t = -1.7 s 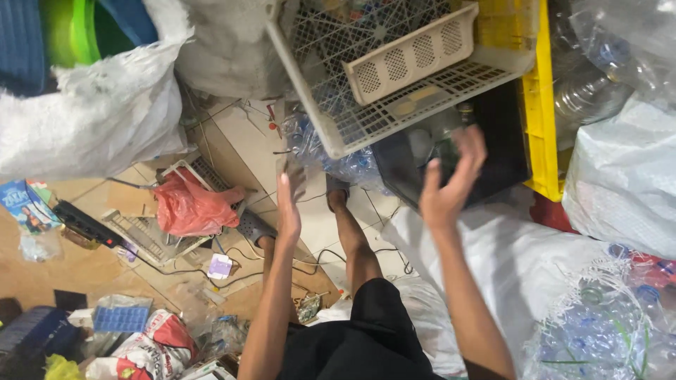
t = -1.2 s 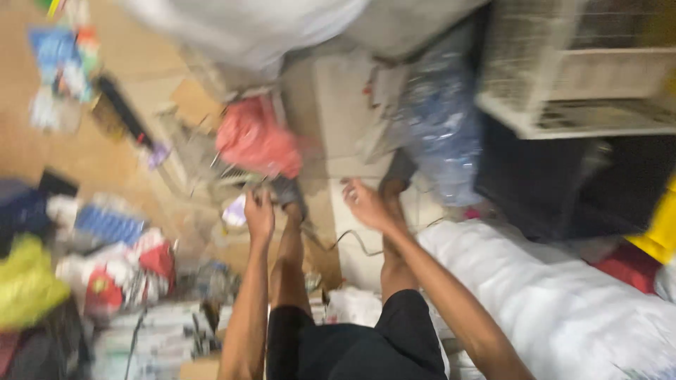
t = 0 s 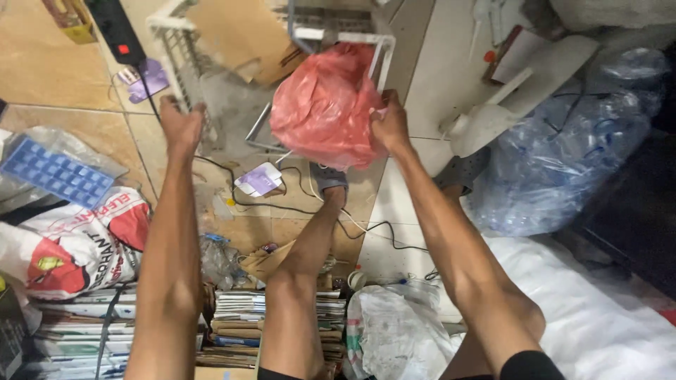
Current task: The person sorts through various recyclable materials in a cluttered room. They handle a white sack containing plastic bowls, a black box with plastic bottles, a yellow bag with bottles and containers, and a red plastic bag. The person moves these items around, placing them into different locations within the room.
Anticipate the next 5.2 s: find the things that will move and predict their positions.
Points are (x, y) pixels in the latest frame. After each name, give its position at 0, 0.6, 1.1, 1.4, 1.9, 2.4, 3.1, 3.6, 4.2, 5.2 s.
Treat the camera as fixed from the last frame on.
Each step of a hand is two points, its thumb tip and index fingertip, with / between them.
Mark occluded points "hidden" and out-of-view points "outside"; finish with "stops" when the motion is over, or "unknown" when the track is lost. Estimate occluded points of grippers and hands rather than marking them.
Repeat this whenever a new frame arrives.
shallow white plastic crate with scraps: (264, 79) (230, 194) hidden hidden hidden hidden outside outside outside hidden
red plastic bag: (327, 108) (349, 205) outside outside outside hidden outside outside outside hidden
left hand: (201, 104)/(181, 95) (97, 244)/(86, 243) outside unknown
right hand: (374, 108)/(382, 94) (437, 200)/(448, 179) outside unknown

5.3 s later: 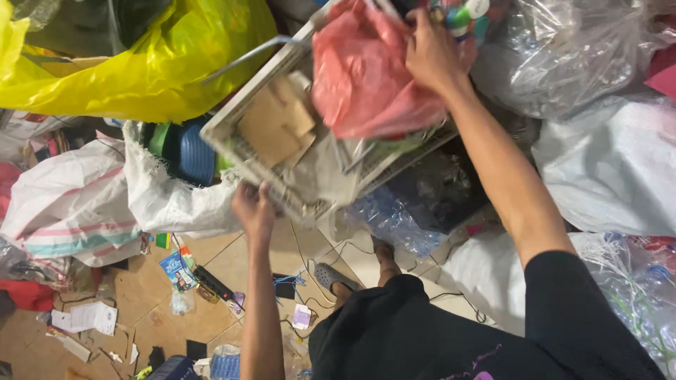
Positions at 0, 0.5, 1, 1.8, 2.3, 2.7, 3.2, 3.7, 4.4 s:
shallow white plastic crate with scraps: (322, 111) (323, 101) (314, 106) (313, 128) (340, 138) (353, 142) (359, 174) (289, 262) (261, 294)
red plastic bag: (375, 72) (374, 68) (366, 71) (369, 102) (379, 121) (414, 142) (435, 170) (348, 230) (280, 259)
left hand: (265, 182)/(261, 185) (275, 159)/(268, 163) (287, 183)/(281, 181) (287, 243)/(290, 233) (312, 194)/(301, 177) (318, 188)/(308, 174) (323, 219)/(323, 206) (267, 313)/(270, 307) (270, 340)/(281, 338)
right hand: (410, 35)/(412, 14) (408, 33)/(406, 3) (393, 49)/(406, 5) (393, 325)/(394, 317) (376, 366)/(380, 358) (385, 358)/(385, 350) (398, 261)/(406, 251) (332, 287)/(356, 273) (295, 302)/(311, 285)

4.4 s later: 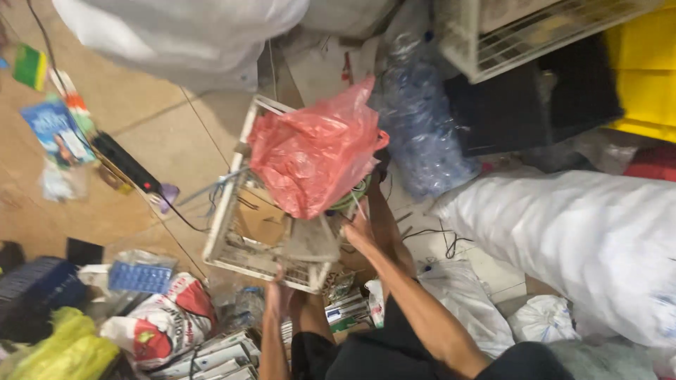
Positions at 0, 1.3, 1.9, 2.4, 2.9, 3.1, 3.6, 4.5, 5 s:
shallow white plastic crate with scraps: (287, 201) (243, 146) stops
red plastic bag: (315, 151) (261, 145) stops
deep beige lattice crate with small tray: (533, 30) (494, 81) (397, 119) (204, 213) (200, 185) (187, 185) stops
black box with plastic containers: (539, 95) (539, 95) (539, 95) (539, 95) (521, 129) (514, 137) (513, 149) (505, 155) (296, 231)
left hand: (279, 267)/(289, 262) (371, 176)/(375, 162) (374, 195)/(351, 180) (265, 270)/(272, 262) (258, 213)/(272, 205) (256, 234)/(273, 223) (353, 221)/(352, 222) (439, 214)/(415, 180) (292, 314)/(291, 313)
right hand: (338, 218)/(356, 197) (521, 92)/(512, 85) (399, 200)/(410, 185) (472, 181)/(477, 175) (485, 166)/(500, 163) (475, 172)/(493, 164) (478, 173)/(488, 170) (481, 232)/(484, 223) (361, 302)/(349, 293)

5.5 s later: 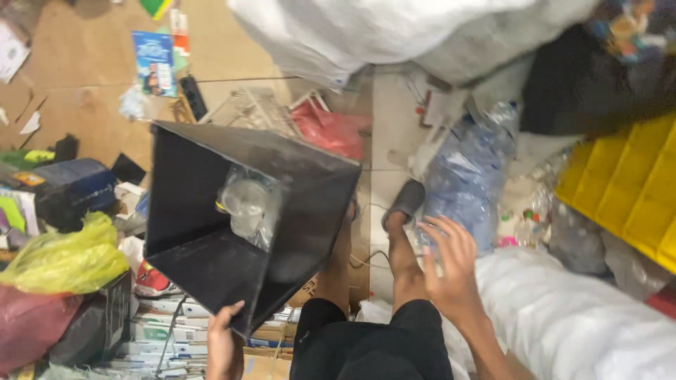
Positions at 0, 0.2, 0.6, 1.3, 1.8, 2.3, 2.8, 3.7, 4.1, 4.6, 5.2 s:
black box with plastic containers: (248, 216) (160, 167) (98, 75) (208, 31) (150, 18) stops
tied bundle of clear bluish bottles: (467, 185) (467, 185) (467, 185) (467, 185) (467, 185) (464, 174) (478, 256) (504, 252) (518, 253) (566, 243) (579, 198)
cut white plastic jerrycan: (438, 132) (438, 132) (438, 132) (438, 132) (438, 132) (438, 132) (425, 141) (414, 156) (438, 166) (423, 184) (420, 155)
left hand: (236, 304)/(237, 292) (165, 260)/(181, 248) (138, 108)/(153, 105) (171, 30)/(182, 33) (355, 162)/(364, 164) (401, 139)/(403, 142) (427, 128)/(426, 123) (415, 143)/(414, 151) (431, 152)/(427, 160) (428, 181)/(414, 170) (420, 163)/(416, 147)
right hand: (426, 249)/(423, 225) (404, 233)/(403, 213) (403, 231)/(400, 218) (437, 240)/(440, 232) (470, 161)/(494, 135) (465, 164)/(477, 155) (480, 293)/(506, 288) (500, 294)/(519, 296) (516, 302)/(528, 303) (559, 286)/(565, 293) (611, 206)/(624, 205)

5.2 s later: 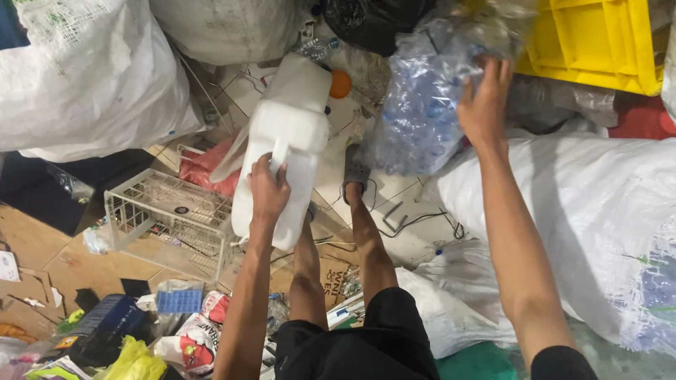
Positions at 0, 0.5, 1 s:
tied bundle of clear bluish bottles: (428, 100) (466, 102) (466, 102)
cut white plastic jerrycan: (280, 158) (249, 199) outside
left hand: (283, 165)/(271, 155) (260, 214)/(250, 199) outside
right hand: (469, 82)/(477, 74) (414, 216)/(428, 187) (432, 302)/(501, 245)

